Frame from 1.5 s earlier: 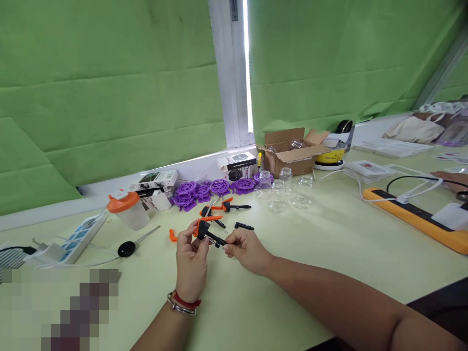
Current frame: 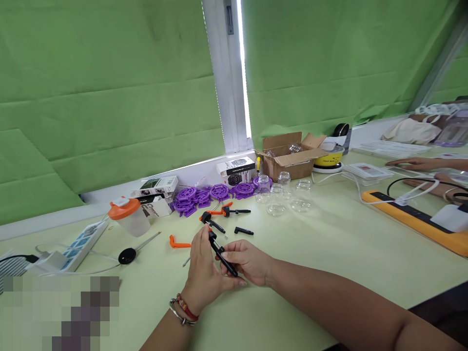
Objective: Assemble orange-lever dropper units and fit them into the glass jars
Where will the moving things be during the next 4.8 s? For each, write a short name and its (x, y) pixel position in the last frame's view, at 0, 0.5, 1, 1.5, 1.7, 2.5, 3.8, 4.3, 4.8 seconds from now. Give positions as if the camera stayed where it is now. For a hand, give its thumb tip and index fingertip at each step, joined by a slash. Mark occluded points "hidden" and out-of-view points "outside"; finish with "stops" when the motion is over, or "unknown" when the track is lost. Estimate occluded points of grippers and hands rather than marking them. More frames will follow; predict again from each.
black dropper unit with orange lever: (217, 249) (218, 248) (219, 248) (221, 250) (221, 251) (214, 253) (208, 254) stops
left hand: (240, 278)/(208, 224) (238, 271)/(215, 228) (237, 271)/(216, 229) (237, 271)/(220, 233) (241, 275)/(219, 234) (234, 268)/(213, 239) (227, 267)/(209, 241) (225, 271)/(212, 244) (226, 272)/(212, 246)
right hand: (221, 254)/(219, 260) (221, 255)/(223, 262) (223, 252)/(221, 260) (223, 254)/(224, 262) (222, 256)/(225, 265) (230, 240)/(233, 242) (230, 238)/(229, 242) (221, 259)/(221, 261) (223, 260)/(216, 259)

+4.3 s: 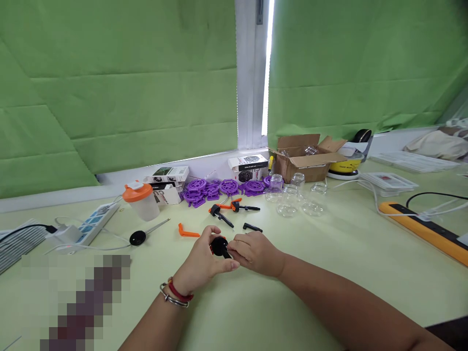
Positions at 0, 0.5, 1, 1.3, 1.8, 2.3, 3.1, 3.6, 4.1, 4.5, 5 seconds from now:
left hand: (237, 263)/(223, 235) (238, 264)/(223, 237) (239, 269)/(225, 239) (240, 269)/(226, 241) (238, 265)/(223, 240) (238, 266)/(224, 242) (241, 272)/(227, 246) (240, 269)/(224, 242) (242, 271)/(225, 241) (242, 267)/(225, 241) (241, 266)/(224, 241)

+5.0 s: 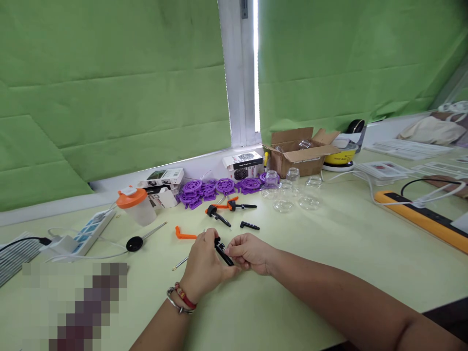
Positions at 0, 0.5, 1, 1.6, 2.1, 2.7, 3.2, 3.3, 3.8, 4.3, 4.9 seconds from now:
right hand: (225, 252)/(234, 253) (225, 250)/(232, 255) (227, 251)/(233, 257) (227, 249)/(232, 257) (227, 247)/(232, 246) (229, 249)/(233, 244) (230, 252)/(232, 245) (229, 252)/(232, 245) (232, 252)/(233, 246) (230, 254)/(235, 256) (227, 257)/(231, 262)

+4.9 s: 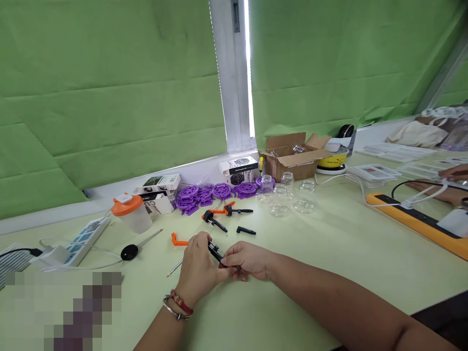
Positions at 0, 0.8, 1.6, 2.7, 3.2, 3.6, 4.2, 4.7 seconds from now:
black dropper unit with orange lever: (215, 253) (204, 237) (193, 226) stops
black cap with metal tube: (130, 252) (130, 252) (130, 252) (128, 249) (131, 247) (155, 265) (174, 244) (202, 241)
orange plastic lever: (178, 242) (178, 242) (178, 242) (172, 248) (215, 234) (236, 229) (242, 219) (240, 221)
left hand: (230, 267)/(214, 243) (199, 233)/(203, 234) (177, 243)/(180, 238) (155, 250)/(150, 247) (161, 252)/(167, 246) (189, 246)/(190, 249) (191, 239)/(181, 246) (215, 233)/(206, 237)
right hand: (223, 264)/(227, 269) (228, 243)/(225, 243) (205, 227)/(208, 228) (190, 259)/(189, 259) (230, 242)/(223, 239) (243, 234)/(244, 231) (247, 225)/(246, 225) (243, 228)/(242, 230)

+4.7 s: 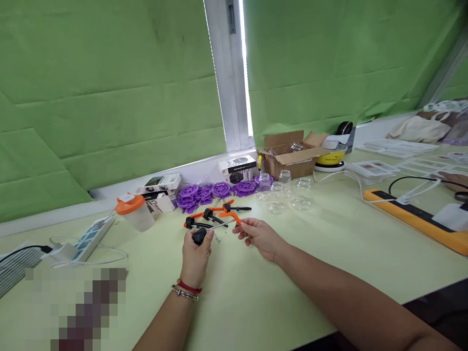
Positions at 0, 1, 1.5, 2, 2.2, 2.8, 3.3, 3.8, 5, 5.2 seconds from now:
black cap with metal tube: (200, 236) (207, 237) (216, 240) (214, 238) (213, 239) (218, 243) (190, 233) (193, 234) (226, 251) (228, 252)
orange plastic lever: (232, 215) (229, 220) (222, 231) (220, 227) (220, 227) (220, 235) (193, 224) (193, 225) (231, 245) (232, 247)
thin metal pin: (217, 237) (217, 237) (217, 237) (217, 237) (217, 237) (217, 237) (217, 237) (216, 242) (229, 230) (227, 235)
left hand: (213, 229)/(204, 233) (216, 233)/(209, 231) (226, 242)/(218, 232) (227, 242)/(216, 230) (225, 241)/(214, 228) (228, 248)/(222, 227) (198, 229)/(194, 221) (202, 230)/(196, 222) (237, 255)/(237, 240) (240, 258)/(242, 242)
right hand: (239, 224)/(239, 226) (239, 228)/(237, 227) (235, 236)/(232, 233) (236, 235)/(235, 229) (237, 234)/(234, 229) (235, 241)/(232, 235) (238, 235)/(232, 230) (228, 255)/(225, 257) (235, 222)/(234, 220) (232, 228)/(230, 227)

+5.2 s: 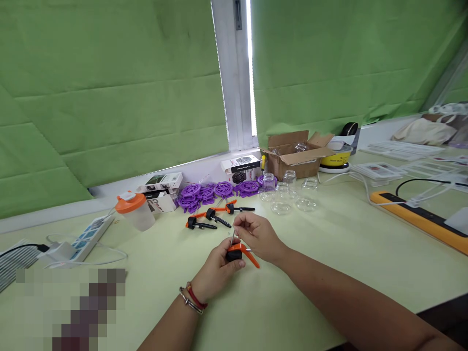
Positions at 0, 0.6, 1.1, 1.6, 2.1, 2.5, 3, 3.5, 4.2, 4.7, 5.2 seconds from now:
black cap with metal tube: (234, 254) (229, 254) (222, 250) (223, 253) (202, 241) (203, 240) (204, 238) (206, 234) (205, 235) (206, 235) (204, 231)
orange plastic lever: (245, 251) (227, 248) (227, 240) (215, 232) (203, 226) (205, 225) (208, 225) (208, 222) stops
black plastic spout sleeve: (245, 228) (245, 228) (245, 228) (245, 228) (246, 227) (247, 227) (232, 242) (230, 241) (230, 242) (230, 242) (226, 244)
left hand: (246, 261)/(247, 244) (242, 258)/(241, 245) (237, 250)/(236, 240) (238, 249)/(238, 246) (210, 233)/(206, 235) (211, 232)/(208, 237) (214, 232)/(211, 236) (212, 233)/(211, 225) (211, 231)/(212, 231) (211, 232)/(213, 229) (207, 232)/(200, 220)
right hand: (237, 229)/(235, 228) (234, 244)/(228, 253) (237, 251)/(221, 244) (228, 248)/(224, 250) (250, 227)/(249, 223) (251, 230)/(250, 230) (238, 246)/(237, 248) (236, 247)/(235, 248) (236, 245)/(235, 247) (236, 246)/(235, 247) (231, 250)/(232, 250)

